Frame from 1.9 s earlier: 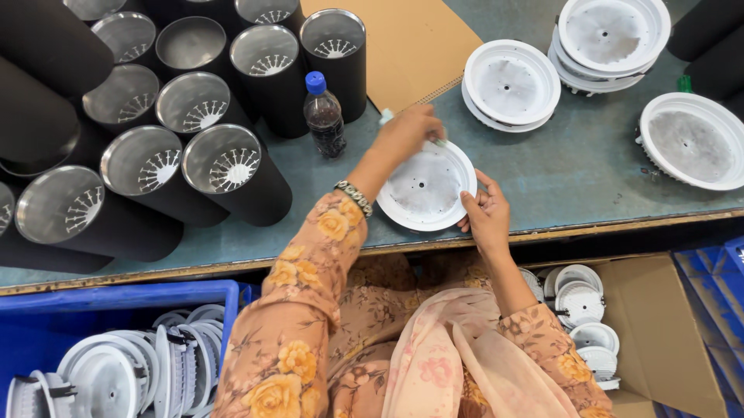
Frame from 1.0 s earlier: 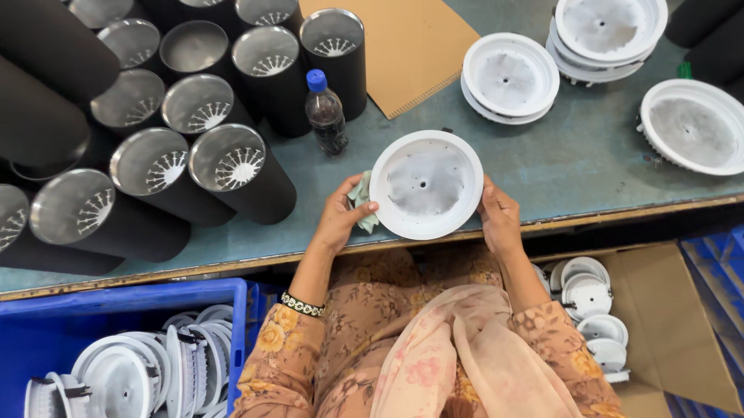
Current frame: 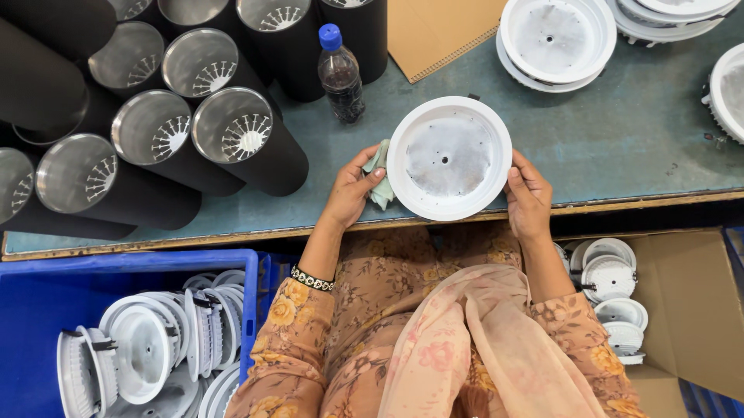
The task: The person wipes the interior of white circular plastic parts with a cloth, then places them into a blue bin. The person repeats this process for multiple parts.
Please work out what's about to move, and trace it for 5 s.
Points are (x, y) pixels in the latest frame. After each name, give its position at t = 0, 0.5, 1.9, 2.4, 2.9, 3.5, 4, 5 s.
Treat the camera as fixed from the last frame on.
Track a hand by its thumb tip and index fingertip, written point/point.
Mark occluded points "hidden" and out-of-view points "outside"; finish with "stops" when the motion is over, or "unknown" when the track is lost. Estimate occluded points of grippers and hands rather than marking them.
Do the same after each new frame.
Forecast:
pale green cloth: (379, 174) (375, 183) outside outside outside (334, 262) (362, 185) (375, 185)
white circular plastic part: (449, 159) (446, 165) outside outside outside hidden hidden hidden
white circular plastic part: (557, 35) (557, 35) (557, 35) (557, 35) (557, 35) (557, 35) (557, 35) (461, 166)
left hand: (384, 170)/(388, 147) (390, 169)/(387, 151) outside outside outside (332, 265)/(325, 226) (366, 175)/(355, 160) (369, 177)/(363, 163)

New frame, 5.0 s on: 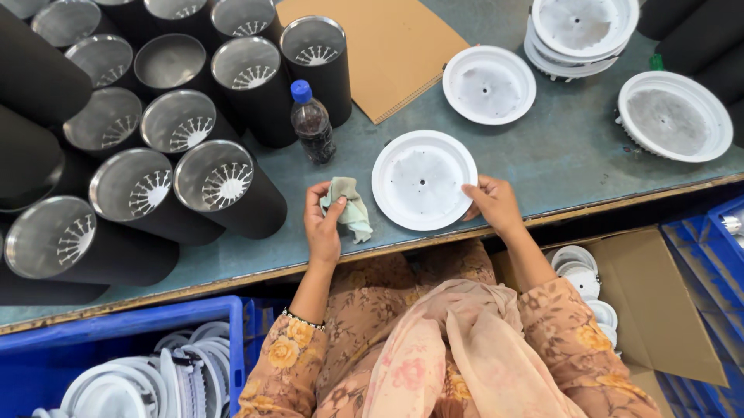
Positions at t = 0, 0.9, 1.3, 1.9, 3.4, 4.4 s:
pale green cloth: (348, 207) (369, 172) (364, 199) (374, 164) (403, 233) (430, 223)
white circular plastic part: (424, 180) (418, 200) (417, 207) (418, 194) (422, 186) (438, 179)
left hand: (342, 199)/(334, 187) (366, 183)/(383, 165) (350, 226)/(372, 197) (366, 183)/(381, 167) (387, 259)/(410, 228) (425, 245)/(447, 227)
right hand: (465, 185)/(460, 189) (459, 190)/(461, 193) (457, 191)/(463, 196) (460, 185)/(461, 188) (461, 178)/(459, 183) (499, 158)/(463, 185)

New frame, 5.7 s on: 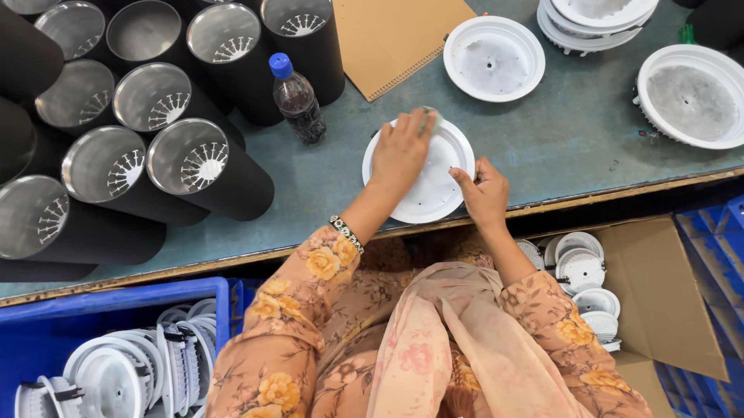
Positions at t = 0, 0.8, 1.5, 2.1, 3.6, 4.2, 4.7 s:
pale green cloth: (428, 118) (373, 119) (373, 137) (435, 126) hidden (407, 228) (359, 203)
left hand: (418, 142)/(428, 112) (396, 141)/(401, 114) (371, 162)/(374, 135) (423, 145)/(429, 119) (423, 224)/(455, 208) (405, 244)/(424, 219) (347, 223)/(377, 197)
right hand: (451, 168)/(467, 179) (447, 171)/(458, 181) (446, 169)/(459, 183) (444, 171)/(456, 183) (470, 160)/(460, 178) (455, 166)/(456, 178) (454, 169)/(455, 179)

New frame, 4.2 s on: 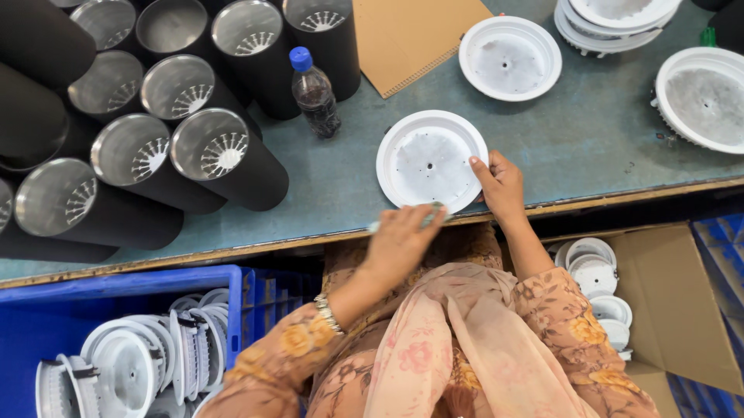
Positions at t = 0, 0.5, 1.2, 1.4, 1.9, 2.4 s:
pale green cloth: (424, 216) (378, 190) (364, 189) (385, 218) (393, 228) (361, 186)
left hand: (421, 233)/(441, 208) (365, 210)/(395, 184) (363, 207)/(388, 176) (386, 236)/(410, 201) (388, 219)/(394, 198) (357, 173)/(361, 158)

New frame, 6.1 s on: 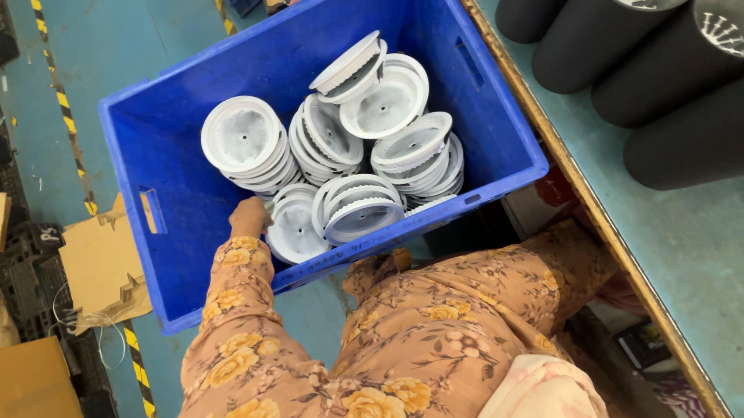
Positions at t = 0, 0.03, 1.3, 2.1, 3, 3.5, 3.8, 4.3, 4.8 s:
pale green cloth: (267, 206) (270, 204) outside outside (738, 256) (703, 251) (739, 268) outside outside
left hand: (270, 222)/(266, 217) (269, 221)/(265, 215) outside outside outside (723, 249)/(714, 243) outside outside outside
right hand: (743, 362)/(730, 376) (743, 362)/(730, 376) outside outside (641, 335)/(655, 339) (640, 332)/(655, 334) (636, 344)/(652, 346) (616, 343)/(628, 341) (633, 340)/(648, 336)

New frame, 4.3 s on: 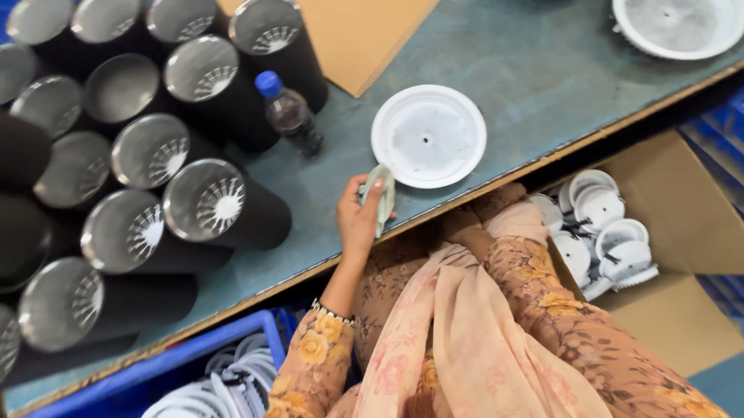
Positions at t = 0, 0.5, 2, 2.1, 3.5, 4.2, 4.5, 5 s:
pale green cloth: (380, 195) (370, 185) (354, 192) (352, 192) (354, 192) (458, 130) (453, 166) (460, 137)
white circular plastic part: (428, 137) (428, 137) (428, 137) (428, 137) (411, 132) (409, 142) stops
left hand: (378, 179)/(381, 179) (369, 169)/(370, 170) (352, 176)/(354, 174) (350, 177)/(353, 175) (335, 175)/(348, 167) (463, 142)/(465, 134) (448, 177)/(461, 166) (451, 143)/(467, 128)
right hand: (444, 230)/(446, 216) (442, 219)/(442, 204) (436, 223)/(439, 213) (435, 229)/(439, 221) (449, 81)/(440, 75) (445, 90)/(427, 99) (444, 92)/(427, 101) (489, 74)/(425, 104)

